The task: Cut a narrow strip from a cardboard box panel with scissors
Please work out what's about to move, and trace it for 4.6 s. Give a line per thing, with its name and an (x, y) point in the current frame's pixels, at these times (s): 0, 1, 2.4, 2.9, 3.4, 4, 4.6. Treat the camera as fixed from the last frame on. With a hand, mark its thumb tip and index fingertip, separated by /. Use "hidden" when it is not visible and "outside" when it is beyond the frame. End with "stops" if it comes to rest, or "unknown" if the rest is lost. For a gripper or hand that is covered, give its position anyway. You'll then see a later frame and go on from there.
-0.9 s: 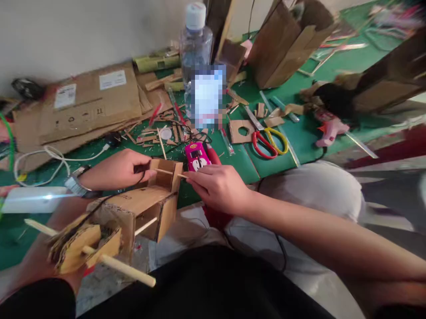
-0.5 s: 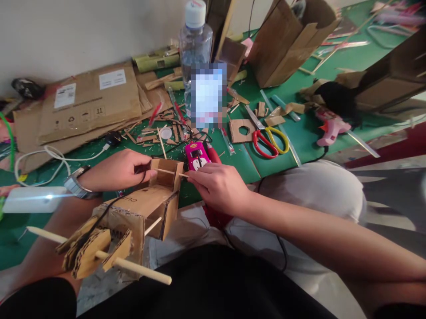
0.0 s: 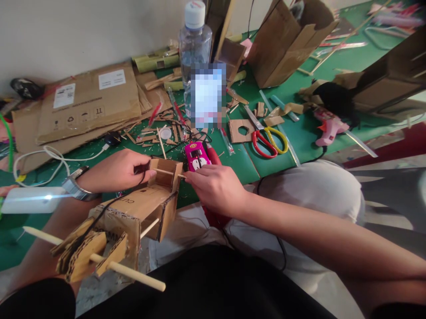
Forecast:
cardboard pulley tower model: (130, 218) (131, 218) (133, 218) (137, 213) (146, 222) (150, 212) (141, 218)
thin wooden axle stick: (170, 173) (171, 173) (170, 172) (175, 172) (176, 174) (179, 173) (175, 174)
black string: (110, 203) (111, 202) (112, 203) (109, 193) (122, 211) (127, 191) (113, 198)
left hand: (156, 172)/(139, 177) (157, 172)/(139, 176) (149, 170)/(148, 175) (154, 169)/(156, 173) (155, 173)/(153, 179) (161, 173)/(159, 177) (157, 170)/(152, 178)
right hand: (191, 179)/(189, 183) (188, 176)/(189, 186) (193, 178)/(187, 179) (192, 177)/(193, 182) (200, 176)/(195, 181) (201, 175)/(205, 181) (198, 174)/(196, 180)

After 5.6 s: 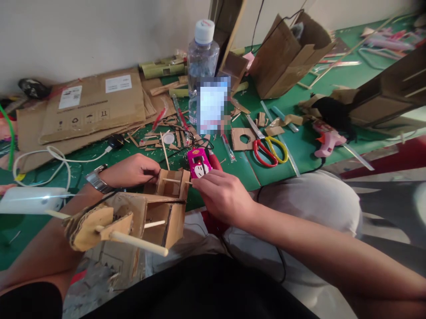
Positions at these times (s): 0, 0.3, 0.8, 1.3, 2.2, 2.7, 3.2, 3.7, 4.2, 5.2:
cardboard pulley tower model: (136, 220) (141, 223) (142, 218) (140, 223) (130, 219) (133, 221) (136, 222) (139, 223) (144, 224) (154, 216)
thin wooden axle stick: (176, 182) (177, 184) (177, 179) (177, 183) (174, 179) (172, 181) (173, 181) (174, 183) (173, 182) (168, 178)
black string: (110, 196) (113, 200) (115, 195) (114, 198) (106, 193) (108, 195) (109, 197) (113, 200) (117, 204) (147, 195)
right hand: (198, 185)/(193, 189) (197, 187)/(195, 195) (196, 182)/(193, 183) (193, 185)/(194, 191) (198, 184)/(195, 183) (192, 188)/(190, 186) (197, 182)/(192, 186) (196, 181)/(191, 186) (193, 181)/(188, 183) (193, 191)/(175, 185)

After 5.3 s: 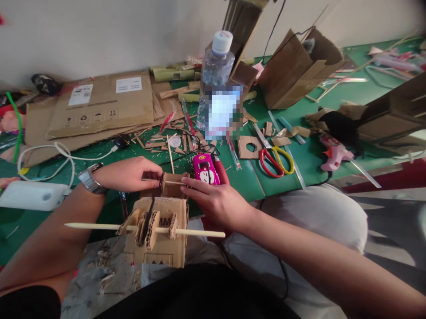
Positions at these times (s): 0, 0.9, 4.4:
cardboard pulley tower model: (158, 223) (151, 217) (128, 188)
thin wooden axle stick: (174, 183) (167, 178) (163, 174)
black string: (152, 200) (155, 176) (144, 183)
left hand: (162, 185)/(154, 187) (155, 148)/(157, 145) (136, 220)/(138, 191)
right hand: (198, 198)/(180, 190) (192, 196)/(181, 193) (170, 214)/(172, 200)

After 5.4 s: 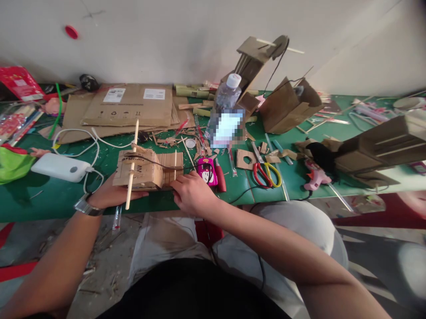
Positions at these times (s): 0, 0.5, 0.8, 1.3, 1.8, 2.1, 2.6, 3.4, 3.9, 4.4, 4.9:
cardboard pulley tower model: (146, 170) (146, 170) (146, 171) (145, 176) (143, 176) (142, 176) (143, 176) (143, 176) (142, 178) stops
thin wooden axle stick: (176, 165) (176, 166) (176, 165) (172, 166) (172, 168) (172, 168) (172, 169) (170, 166) (167, 166) stops
left hand: (148, 194)/(149, 175) (149, 192)/(149, 173) (147, 198)/(148, 183) (156, 166)/(161, 165) (170, 158)/(175, 158) (169, 160)/(175, 161) (168, 158)/(173, 161) (165, 153)/(168, 154) (163, 154)/(163, 154) (163, 154)/(162, 156) (163, 155)/(161, 158)
right hand: (175, 193)/(175, 191) (175, 193)/(174, 190) (172, 194)/(175, 190) (175, 191)/(176, 189) (178, 191)/(178, 188) (178, 194)/(176, 190) (178, 191)/(176, 190) (180, 192)/(185, 195) (177, 188)/(184, 192) (178, 190)/(184, 193) (189, 188)/(194, 191)

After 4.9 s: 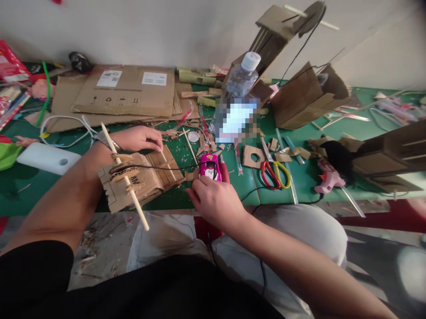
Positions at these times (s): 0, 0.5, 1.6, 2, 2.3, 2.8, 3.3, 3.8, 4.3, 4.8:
black string: (166, 168) (166, 168) (166, 168) (166, 168) (166, 168) (166, 168) (166, 168) (187, 169) (207, 165) (218, 166)
right hand: (190, 188)/(196, 192) (196, 184)/(203, 188) (234, 161)/(235, 167) (306, 141)/(306, 143) (259, 157)/(260, 162) (230, 171)/(232, 175) (211, 181)/(223, 185) (218, 178)/(226, 187) (237, 165)/(233, 175) (239, 165)/(242, 186)

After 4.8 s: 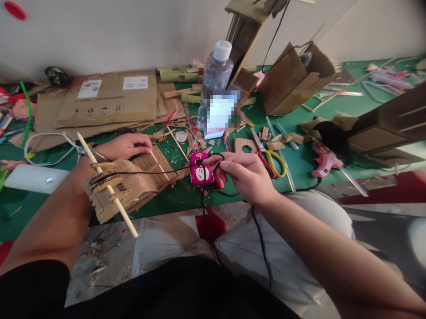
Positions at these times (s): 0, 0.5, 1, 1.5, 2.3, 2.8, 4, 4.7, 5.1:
cardboard pulley tower model: (128, 185) (128, 187) (127, 186) (127, 185) (128, 186) (131, 185) (135, 180) stops
left hand: (152, 151)/(149, 153) (152, 150)/(146, 154) (152, 149)/(144, 153) (153, 149)/(146, 154) (152, 151)/(146, 155) (153, 149)/(139, 155) (152, 153)/(151, 152) (151, 148)/(146, 153) (153, 146)/(140, 152)
right hand: (218, 162)/(226, 182) (223, 159)/(232, 174) (224, 156)/(232, 171) (221, 154)/(228, 168) (218, 158)/(222, 169) (216, 159)/(220, 170) (210, 159)/(217, 172) (211, 160)/(217, 172) (216, 154)/(215, 167)

